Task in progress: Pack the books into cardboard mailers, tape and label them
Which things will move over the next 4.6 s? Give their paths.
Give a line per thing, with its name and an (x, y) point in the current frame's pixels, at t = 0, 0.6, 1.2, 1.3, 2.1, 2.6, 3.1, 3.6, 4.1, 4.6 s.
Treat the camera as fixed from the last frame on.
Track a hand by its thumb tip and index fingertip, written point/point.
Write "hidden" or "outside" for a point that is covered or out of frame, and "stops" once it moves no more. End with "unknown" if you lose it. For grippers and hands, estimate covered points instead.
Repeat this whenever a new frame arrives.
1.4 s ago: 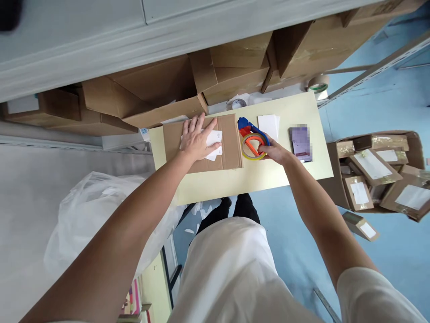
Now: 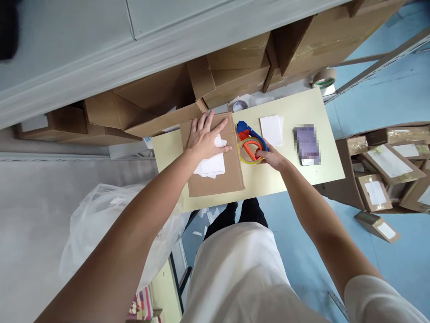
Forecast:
brown cardboard mailer box: (210, 155) (211, 155) (201, 159) (200, 160) (199, 161) (197, 162) (198, 160) (198, 163) (200, 166) (202, 162)
blue and orange tape dispenser: (251, 144) (246, 210) (250, 147) (248, 147) (261, 195) (267, 172) (267, 185) (282, 197) (290, 39) outside
right hand: (256, 156)/(252, 139) (249, 226)/(249, 196) (256, 156)/(248, 144) (254, 155)/(245, 142) (269, 203)/(259, 180) (277, 177)/(258, 162) (278, 199)/(258, 182) (298, 216)/(293, 180) (306, 118)/outside outside

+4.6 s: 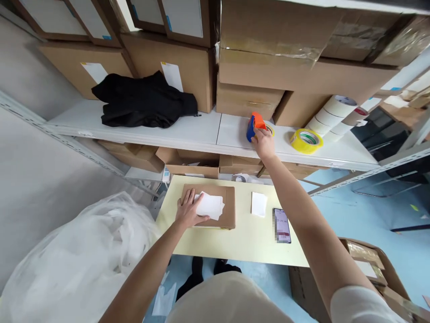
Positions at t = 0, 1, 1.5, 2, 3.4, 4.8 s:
brown cardboard mailer box: (208, 206) (209, 207) (215, 214) (210, 212) stops
white shipping label: (259, 204) (259, 204) (259, 204) (259, 204) (259, 202) (261, 191)
left hand: (207, 218)/(202, 194) (191, 230)/(187, 216) (186, 214)/(187, 211) (186, 209)/(186, 215) (238, 216)/(239, 204) (260, 189)/(257, 189)
right hand: (252, 137)/(249, 129) (226, 231)/(226, 218) (241, 212)/(242, 221) (233, 210)/(234, 217) (255, 214)/(255, 202) (266, 200)/(264, 197)

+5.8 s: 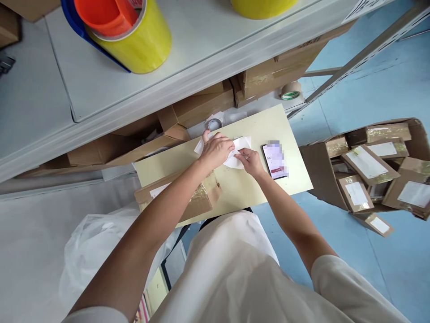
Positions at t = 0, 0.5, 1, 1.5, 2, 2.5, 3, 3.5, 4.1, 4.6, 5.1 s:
white shipping label: (212, 144) (210, 143) (211, 148) (178, 228) (117, 291) (108, 319) (106, 321) (95, 314) (124, 303) (145, 245) (191, 216)
label backing paper: hidden hidden hidden hidden hidden hidden hidden hidden (107, 274) (117, 229) (91, 147)
left hand: (232, 146)/(233, 152) (226, 138)/(226, 143) (213, 137)/(213, 131) (167, 230)/(174, 215) (135, 286)/(147, 264) (119, 315)/(137, 292) (124, 320)/(140, 297) (130, 321)/(141, 316) (126, 291)/(128, 292) (99, 231)/(99, 233) (94, 154)/(100, 151)
right hand: (235, 155)/(235, 157) (237, 160)/(238, 146) (236, 152)/(243, 135) (198, 206)/(205, 192) (144, 286)/(130, 287) (142, 302)/(126, 305) (142, 311)/(126, 316) (136, 317)/(137, 310) (138, 299)/(152, 285) (179, 250)/(190, 240) (213, 242)/(217, 236)

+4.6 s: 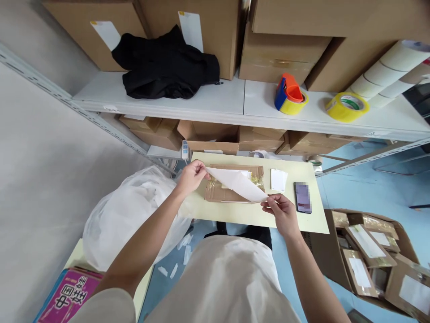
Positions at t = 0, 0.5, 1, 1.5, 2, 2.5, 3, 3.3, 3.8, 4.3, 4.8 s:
white shipping label: (246, 187) (268, 189) (261, 182) (242, 195) (238, 201) (237, 180) stops
label backing paper: (216, 174) (207, 128) hidden hidden hidden hidden hidden hidden hidden hidden hidden
left hand: (206, 169)/(205, 171) (205, 131)/(208, 132) (246, 199)/(246, 188) (232, 197)/(235, 197) (226, 200)/(227, 202) (223, 180)/(215, 170) (224, 179)/(216, 169) (224, 180)/(217, 170) (218, 176)/(213, 169) (233, 189)/(235, 174) (228, 180)/(220, 167)
right hand: (269, 198)/(268, 201) (286, 207)/(284, 208) (264, 195)/(262, 199) (251, 208)/(250, 196) (256, 200)/(256, 204) (250, 179)/(252, 182) (251, 180)/(251, 180) (250, 181)/(250, 181) (255, 182)/(258, 179) (230, 189)/(235, 174) (244, 187)/(251, 175)

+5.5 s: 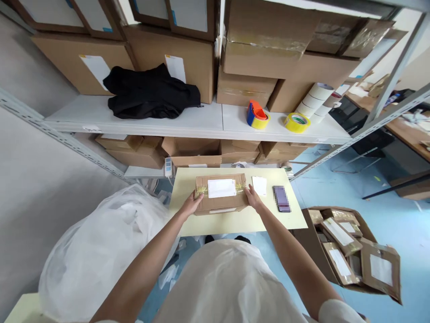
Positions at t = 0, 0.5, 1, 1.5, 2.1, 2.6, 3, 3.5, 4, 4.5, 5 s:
brown cardboard mailer box: (221, 193) (222, 207) (305, 249) (390, 231) (354, 206) (354, 206) hidden hidden hidden hidden hidden
white shipping label: (222, 188) (224, 202) (310, 243) (393, 228) (360, 203) (360, 203) hidden hidden hidden hidden hidden
left hand: (203, 193)/(200, 189) (216, 198)/(212, 197) (328, 218)/(317, 214) (400, 213)/(393, 200) (269, 223)/(261, 222) (236, 228)/(232, 227) (200, 238)/(200, 231) outside outside unknown
right hand: (246, 187)/(246, 183) (263, 207)/(260, 203) (387, 270)/(370, 270) outside (296, 216)/(294, 210) (279, 203)/(282, 199) (227, 213)/(225, 203) (196, 263)/(190, 264) outside outside outside

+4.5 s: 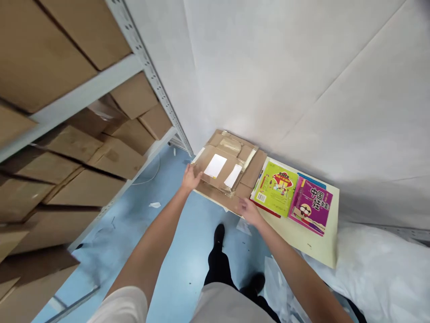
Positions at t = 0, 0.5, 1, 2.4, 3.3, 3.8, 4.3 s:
stack of flattened cardboard mailers: (225, 162) (223, 162) (220, 165) (221, 165) (218, 162) stops
large flattened cardboard mailer: (236, 187) (236, 187) (236, 187) (240, 182) (239, 178) (239, 176) (284, 179)
right hand: (233, 208)/(235, 197) (228, 183)/(235, 177) (231, 181)/(232, 174) (225, 192)/(233, 185) unknown

